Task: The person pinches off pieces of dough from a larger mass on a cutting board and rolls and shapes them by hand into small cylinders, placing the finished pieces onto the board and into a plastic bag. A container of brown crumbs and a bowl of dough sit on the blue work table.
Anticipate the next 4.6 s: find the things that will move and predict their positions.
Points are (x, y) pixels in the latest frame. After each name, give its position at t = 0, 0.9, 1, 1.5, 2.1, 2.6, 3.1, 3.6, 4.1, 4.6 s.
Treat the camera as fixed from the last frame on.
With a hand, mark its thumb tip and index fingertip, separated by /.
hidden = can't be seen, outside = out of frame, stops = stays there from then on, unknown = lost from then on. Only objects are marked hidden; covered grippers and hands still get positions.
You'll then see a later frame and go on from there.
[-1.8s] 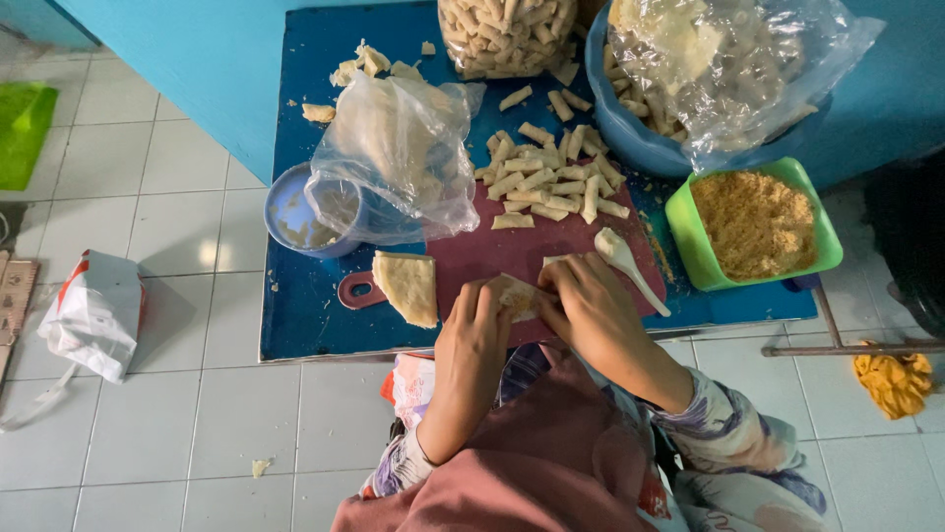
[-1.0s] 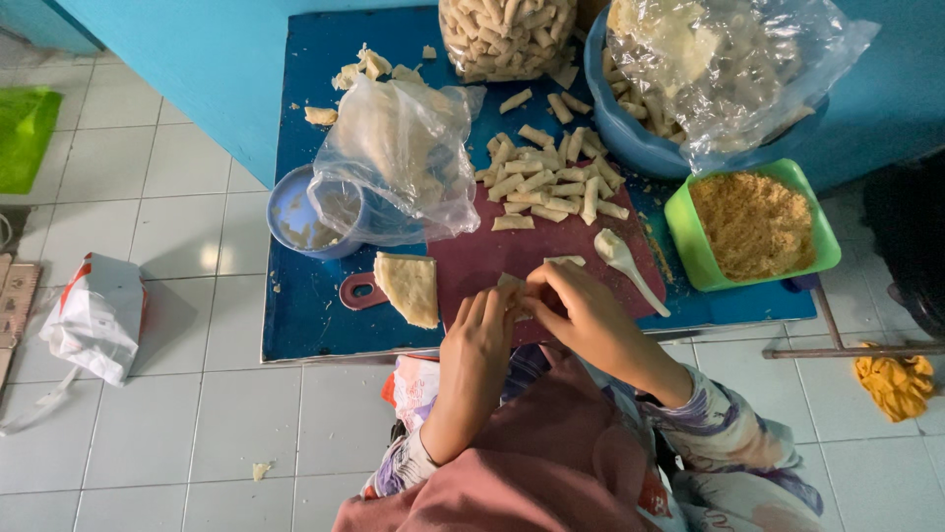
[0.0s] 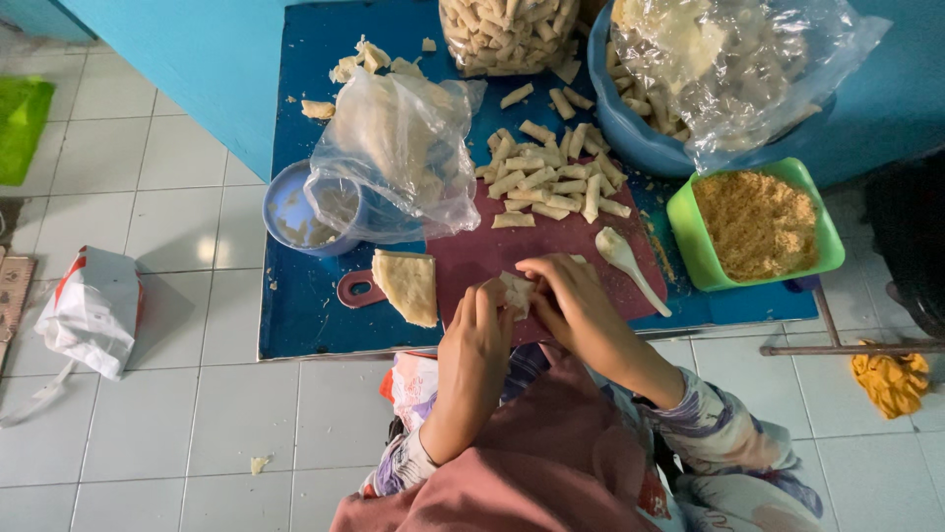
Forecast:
left hand: (507, 313)/(498, 292) (508, 311)/(499, 289) (508, 311)/(499, 290) (508, 309)/(498, 284) (509, 312)/(498, 289) (501, 324)/(507, 304) (506, 302)/(501, 296) (496, 316)/(504, 293) (500, 304)/(504, 281) (504, 294)/(495, 259)
right hand: (533, 296)/(522, 264) (536, 295)/(524, 266) (534, 301)/(520, 272) (521, 306)/(516, 269) (520, 305)/(514, 286) (531, 312)/(518, 298) (526, 303)/(516, 288) (527, 308)/(514, 286) (527, 293)/(518, 275) (519, 293)/(515, 274)

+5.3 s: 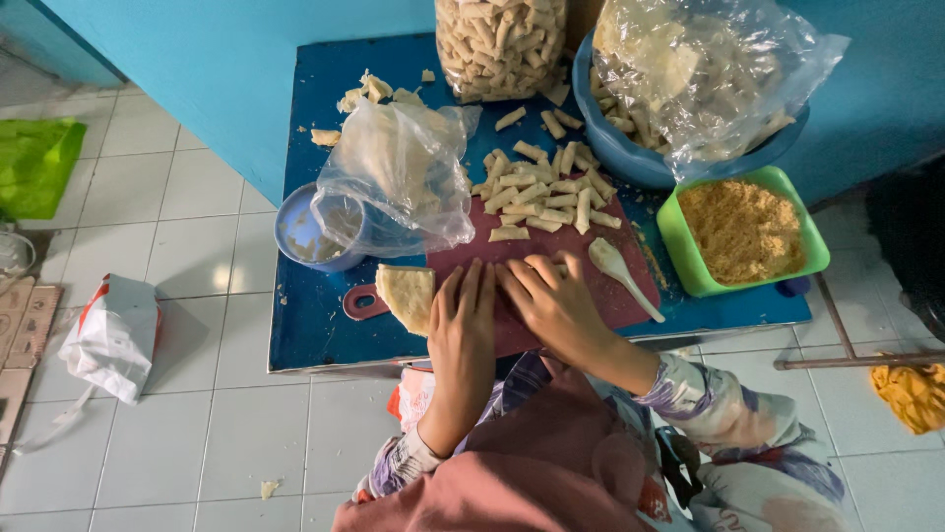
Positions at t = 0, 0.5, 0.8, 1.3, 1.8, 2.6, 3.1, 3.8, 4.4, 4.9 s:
large bunch of dough rolls: (540, 192) (540, 192) (537, 189) (529, 188) (528, 191) (514, 170) outside outside hidden hidden
tall plastic bag of dough rolls: (499, 46) (499, 46) (499, 46) (499, 46) (499, 46) (499, 46) (499, 46) (499, 46) (499, 46) outside
clear plastic bag of dough sheets: (397, 174) (393, 164) (402, 154) stops
left hand: (484, 309)/(484, 266) (474, 227)/(463, 172) (472, 201)/(460, 170) (467, 185)/(457, 150) (517, 240)/(498, 137) (508, 217)/(491, 151) outside outside outside outside
right hand: (517, 297)/(503, 266) (597, 196)/(607, 191) (595, 185)/(606, 175) (568, 231)/(581, 148) (548, 233)/(531, 140) (528, 216)/(493, 144) outside outside outside outside

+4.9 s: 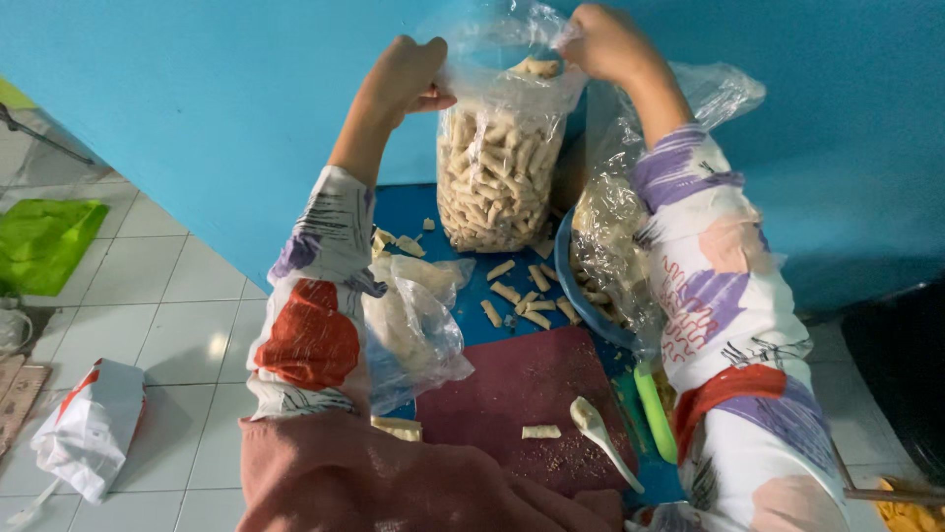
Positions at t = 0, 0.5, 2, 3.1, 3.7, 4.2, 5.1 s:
small bunch of dough rolls: (524, 296) (524, 296) (520, 300) (526, 297) (510, 295) (505, 296) (487, 237)
left hand: (440, 49)/(443, 78) (434, 117)/(430, 92) (503, 316)/(528, 265) (531, 317)/(525, 266) (513, 305)/(504, 254) (498, 319)/(499, 262) (499, 250)/(487, 222)
right hand: (557, 40)/(566, 30) (604, 81)/(587, 34) (549, 298)/(558, 277) (547, 204)/(569, 179) (535, 293)/(545, 259) (513, 320)/(519, 268) (495, 238)/(495, 216)

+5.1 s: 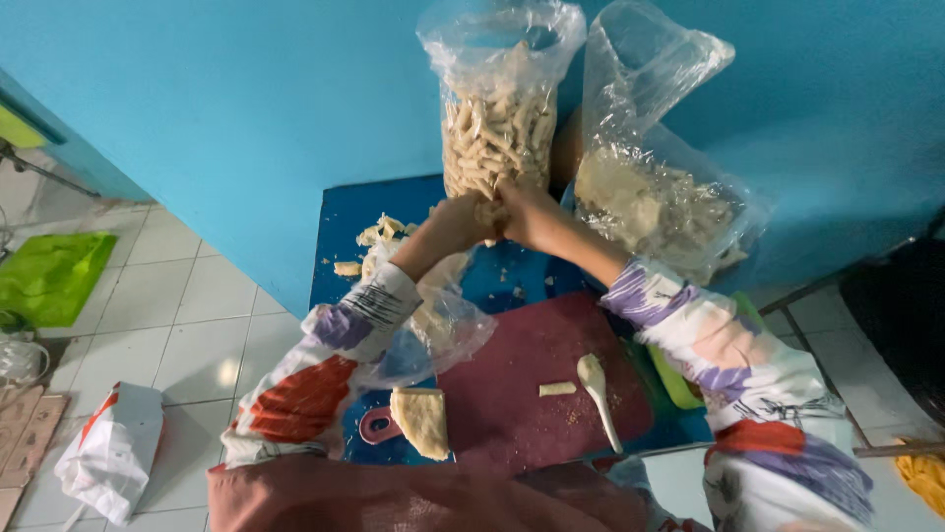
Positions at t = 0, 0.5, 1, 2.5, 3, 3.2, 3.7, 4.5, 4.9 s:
small bunch of dough rolls: (492, 213) (506, 5) hidden hidden hidden hidden hidden hidden hidden
thin triangular dough wrapper: hidden hidden hidden hidden hidden hidden hidden (373, 370) (454, 382)
left hand: (504, 232)/(490, 207) (520, 43)/outside (454, 201)/(454, 171) (536, 366)/(530, 350) (438, 451)/(444, 421) (441, 446)/(436, 416) (437, 436)/(431, 424) (352, 359)/(343, 356) (525, 362)/(516, 373)
right hand: (499, 220)/(497, 199) (510, 35)/outside (553, 294)/(544, 285) (478, 293)/(458, 268) (546, 441)/(533, 429) (546, 433)/(534, 419) (554, 413)/(546, 402) (564, 398)/(558, 380) (595, 400)/(618, 372)

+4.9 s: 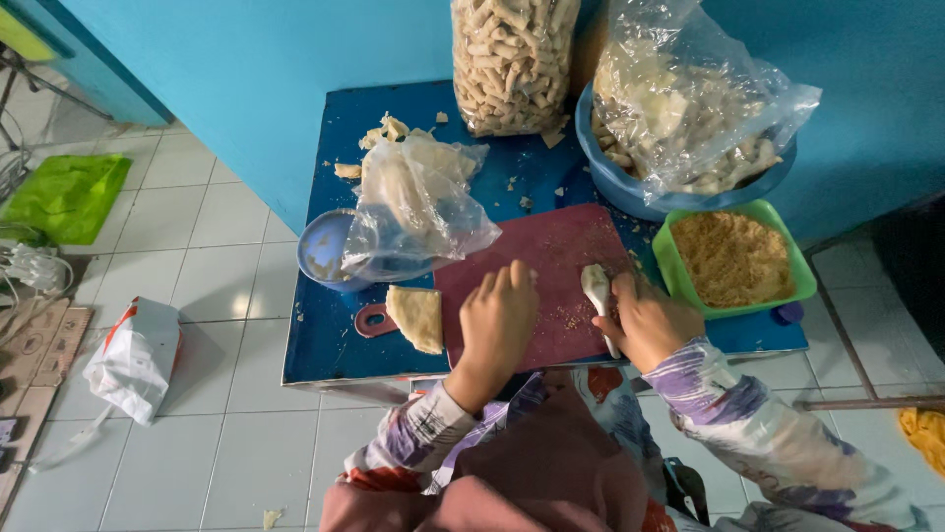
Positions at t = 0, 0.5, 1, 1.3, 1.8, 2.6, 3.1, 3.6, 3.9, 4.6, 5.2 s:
thin triangular dough wrapper: (449, 279) (540, 302) (541, 304) (537, 307) (537, 307) (537, 307) (537, 307) (537, 307) (537, 307) (522, 306) (535, 306)
white plastic spoon: (601, 301) (597, 292) (574, 272) (559, 281) (557, 262) (582, 262) (586, 269) stops
left hand: (525, 270)/(516, 279) (529, 331)/(533, 308) (519, 309)/(512, 298) (513, 308)/(500, 292) (514, 309)/(502, 297) (512, 316)/(498, 312) (514, 307)/(504, 301) (507, 307)/(502, 298) (510, 310)/(502, 298) (511, 320)/(502, 298) (514, 311)/(507, 296)
right hand: (596, 317)/(623, 290) (607, 310)/(608, 279) (606, 297)/(567, 278) (576, 302)/(555, 291) (571, 291)/(557, 278) (601, 287)/(591, 277) (696, 271)/(699, 253) (703, 280)/(707, 271) (713, 261)/(718, 261) (539, 316)/(534, 304) (560, 313)/(570, 299)

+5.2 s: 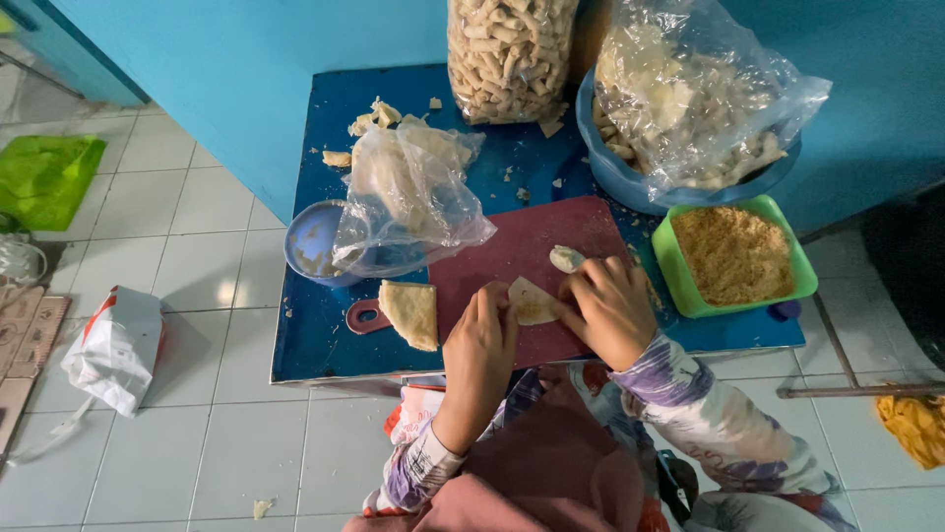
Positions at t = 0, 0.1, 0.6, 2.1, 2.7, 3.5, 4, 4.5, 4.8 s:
thin triangular dough wrapper: (532, 301) (530, 302) (525, 300) (523, 297) (520, 291) (519, 277) (516, 280) (504, 191) (483, 176)
left hand: (510, 308)/(503, 292) (512, 308)/(506, 295) (517, 311)/(512, 295) (517, 308)/(514, 302) (513, 299)/(514, 281) (499, 305)/(507, 266) (404, 324)/(420, 295) (435, 345)/(418, 314) (436, 351)/(423, 321)
right hand: (557, 308)/(567, 294) (554, 307)/(565, 295) (533, 306)/(534, 292) (536, 314)/(529, 300) (533, 301)/(531, 286) (538, 295)/(523, 273) (520, 286)/(523, 279) (526, 263)/(514, 238) (492, 318)/(481, 299)

